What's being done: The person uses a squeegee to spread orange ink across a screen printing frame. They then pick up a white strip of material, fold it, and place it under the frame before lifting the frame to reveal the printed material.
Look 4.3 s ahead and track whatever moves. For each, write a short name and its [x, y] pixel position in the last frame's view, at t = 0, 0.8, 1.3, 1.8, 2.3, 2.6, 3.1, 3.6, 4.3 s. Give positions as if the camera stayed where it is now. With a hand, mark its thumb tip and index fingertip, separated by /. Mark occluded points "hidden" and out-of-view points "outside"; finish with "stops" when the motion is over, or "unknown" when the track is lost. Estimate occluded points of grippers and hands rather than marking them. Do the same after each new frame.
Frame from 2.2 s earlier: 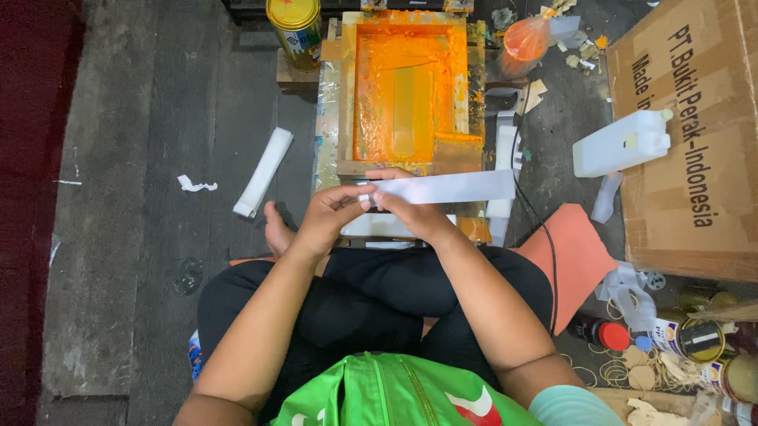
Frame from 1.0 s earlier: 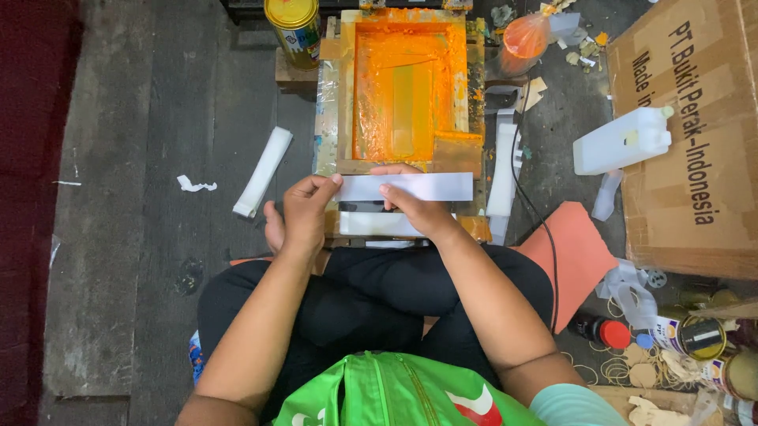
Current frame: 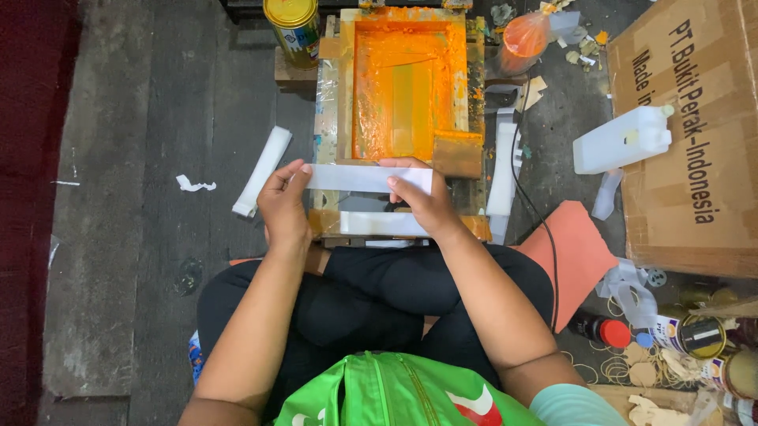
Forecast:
translucent white strip: [365, 179] [338, 174] [320, 180] [326, 192] [332, 185] [329, 179] [342, 173] [360, 171] [365, 160]
left hand: [308, 168]/[301, 162] [278, 162]/[270, 157] [321, 175]/[342, 158] [363, 194]/[357, 175] [353, 183]/[351, 178] [335, 173]/[340, 171] [307, 166]/[313, 157] [298, 164]/[299, 155] [309, 165]/[304, 158]
right hand: [390, 181]/[384, 162] [400, 174]/[387, 160] [392, 186]/[375, 170] [376, 200]/[359, 182] [385, 191]/[371, 173] [395, 184]/[381, 168] [408, 178]/[395, 163] [423, 171]/[412, 159] [422, 161]/[422, 154]

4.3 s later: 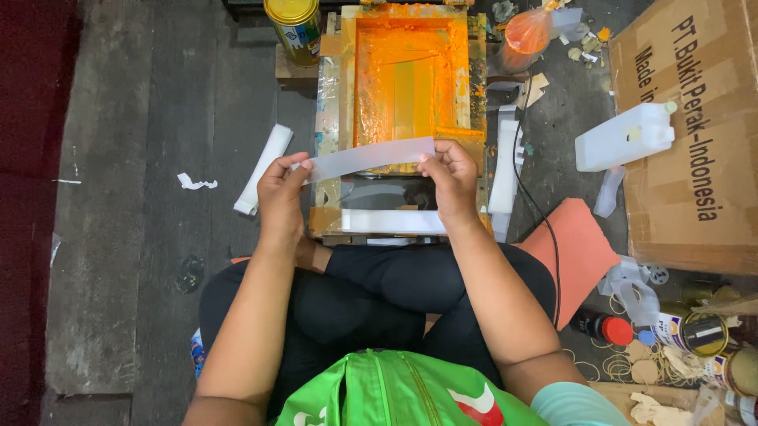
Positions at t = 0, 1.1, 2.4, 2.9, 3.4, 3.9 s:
translucent white strip: [366, 156] [381, 174] [253, 164] [253, 166] stops
left hand: [310, 162]/[305, 155] [327, 199]/[331, 182] [245, 200]/[244, 195] [243, 205]/[233, 200] [256, 213]/[238, 194] [254, 208]/[240, 197]
right hand: [423, 157]/[423, 150] [432, 149]/[438, 146] [274, 136]/[269, 132] [282, 145]/[278, 138] [276, 163]/[270, 129] [284, 165]/[269, 130]

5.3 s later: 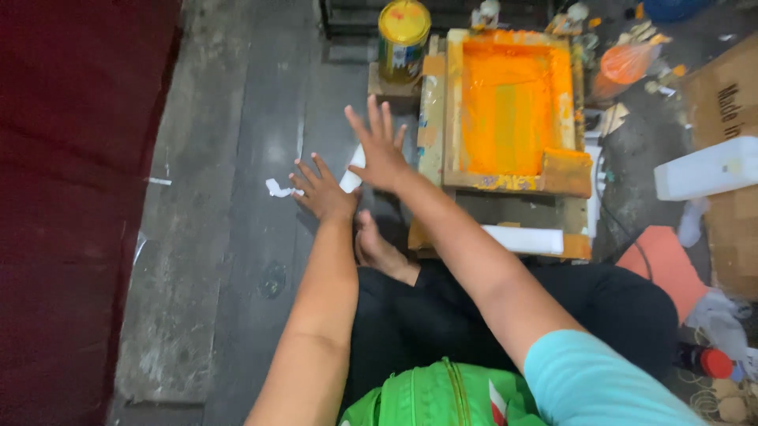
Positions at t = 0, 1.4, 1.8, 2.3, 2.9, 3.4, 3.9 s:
left hand: [356, 191]/[313, 156] [476, 260]/[477, 212] [470, 254]/[465, 228] [469, 254]/[466, 228] [468, 255]/[467, 228] [481, 252]/[477, 226] [489, 244]/[488, 217]
right hand: [349, 165]/[347, 107] [532, 257]/[526, 231] [540, 249]/[533, 233] [539, 248]/[531, 235] [536, 247]/[527, 234] [529, 258]/[527, 231] [538, 248]/[534, 228]

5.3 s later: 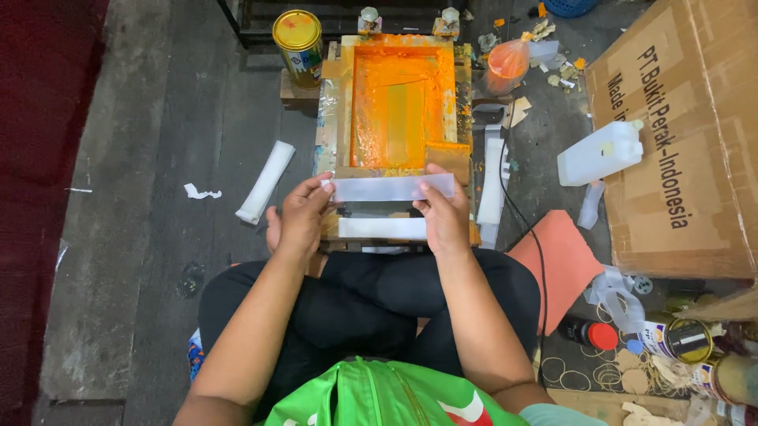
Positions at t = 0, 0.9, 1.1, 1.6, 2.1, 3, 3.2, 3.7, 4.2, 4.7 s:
translucent white strip: [388, 188] [388, 189] [388, 188] [391, 190] [417, 207] [421, 210] [420, 207] [410, 208] [401, 204] [388, 197]
left hand: [331, 186]/[328, 174] [329, 186]/[326, 174] [329, 186]/[326, 174] [330, 188]/[327, 174] [358, 204]/[354, 188] [367, 213]/[361, 188] [363, 208]/[358, 185] [355, 205]/[349, 182] [347, 201]/[344, 179] [337, 196]/[335, 178]
right hand: [423, 187]/[432, 167] [421, 188]/[421, 169] [416, 190]/[417, 170] [405, 195]/[409, 173] [378, 208]/[373, 189] [377, 211]/[368, 198] [382, 207]/[372, 194] [387, 204]/[376, 192] [392, 202]/[381, 189] [402, 196]/[390, 183]

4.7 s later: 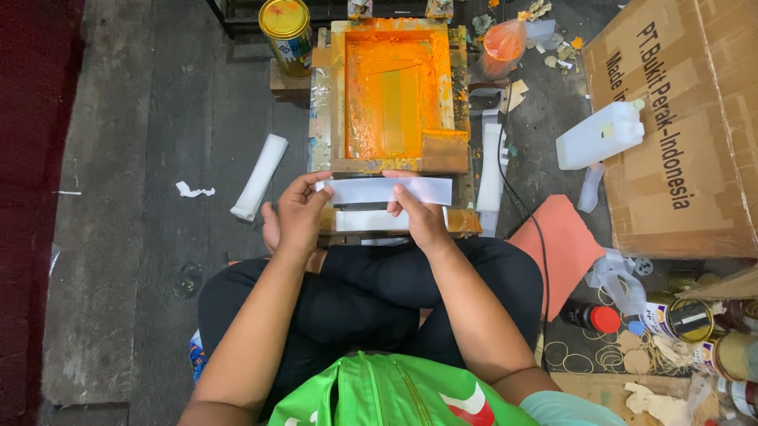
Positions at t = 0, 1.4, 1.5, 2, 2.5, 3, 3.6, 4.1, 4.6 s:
translucent white strip: [384, 189] [361, 177] [360, 177] [355, 176] [355, 175] [345, 177] [324, 195] [333, 186] [349, 177]
left hand: [331, 190]/[328, 171] [305, 176]/[294, 162] [304, 177]/[292, 163] [299, 174]/[285, 160] [298, 173]/[285, 161] [310, 181]/[314, 159] [361, 195]/[361, 186] [339, 184]/[340, 178] [311, 175]/[317, 174]
right hand: [398, 188]/[386, 175] [422, 176]/[411, 159] [423, 175]/[414, 157] [422, 176]/[412, 162] [420, 175]/[413, 164] [416, 175]/[408, 165] [384, 195]/[378, 186] [397, 187]/[392, 179] [416, 178]/[411, 170]

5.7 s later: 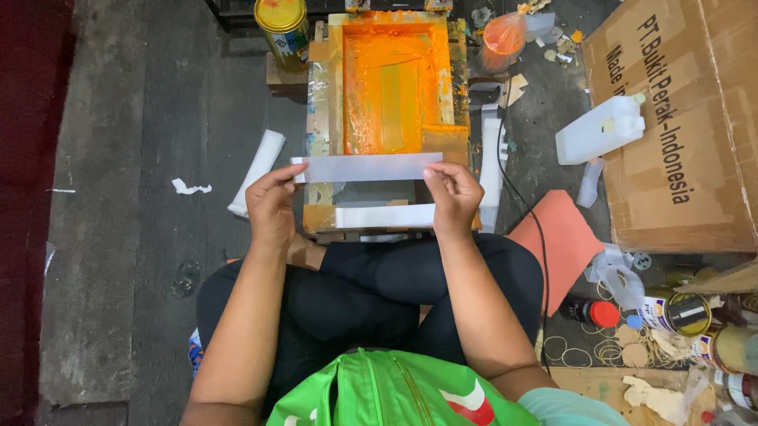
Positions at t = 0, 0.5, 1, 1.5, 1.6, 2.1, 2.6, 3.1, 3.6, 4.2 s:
translucent white strip: [367, 167] [369, 164] [407, 184] [433, 194] [429, 196] [420, 194] [411, 192] [389, 187] [360, 182] [338, 176]
left hand: [297, 182]/[298, 168] [310, 175]/[304, 162] [348, 191]/[342, 175] [375, 210]/[371, 191] [373, 209]/[370, 191] [364, 201]/[362, 187] [351, 191]/[345, 181] [338, 183]/[326, 177] [309, 174]/[294, 174] [296, 177]/[303, 154]
right hand: [427, 171]/[429, 164] [425, 167]/[439, 144] [394, 185]/[391, 166] [379, 196]/[371, 180] [378, 197]/[370, 182] [386, 193]/[374, 179] [393, 187]/[380, 175] [399, 184]/[384, 170] [402, 184]/[388, 168] [401, 180]/[391, 165]

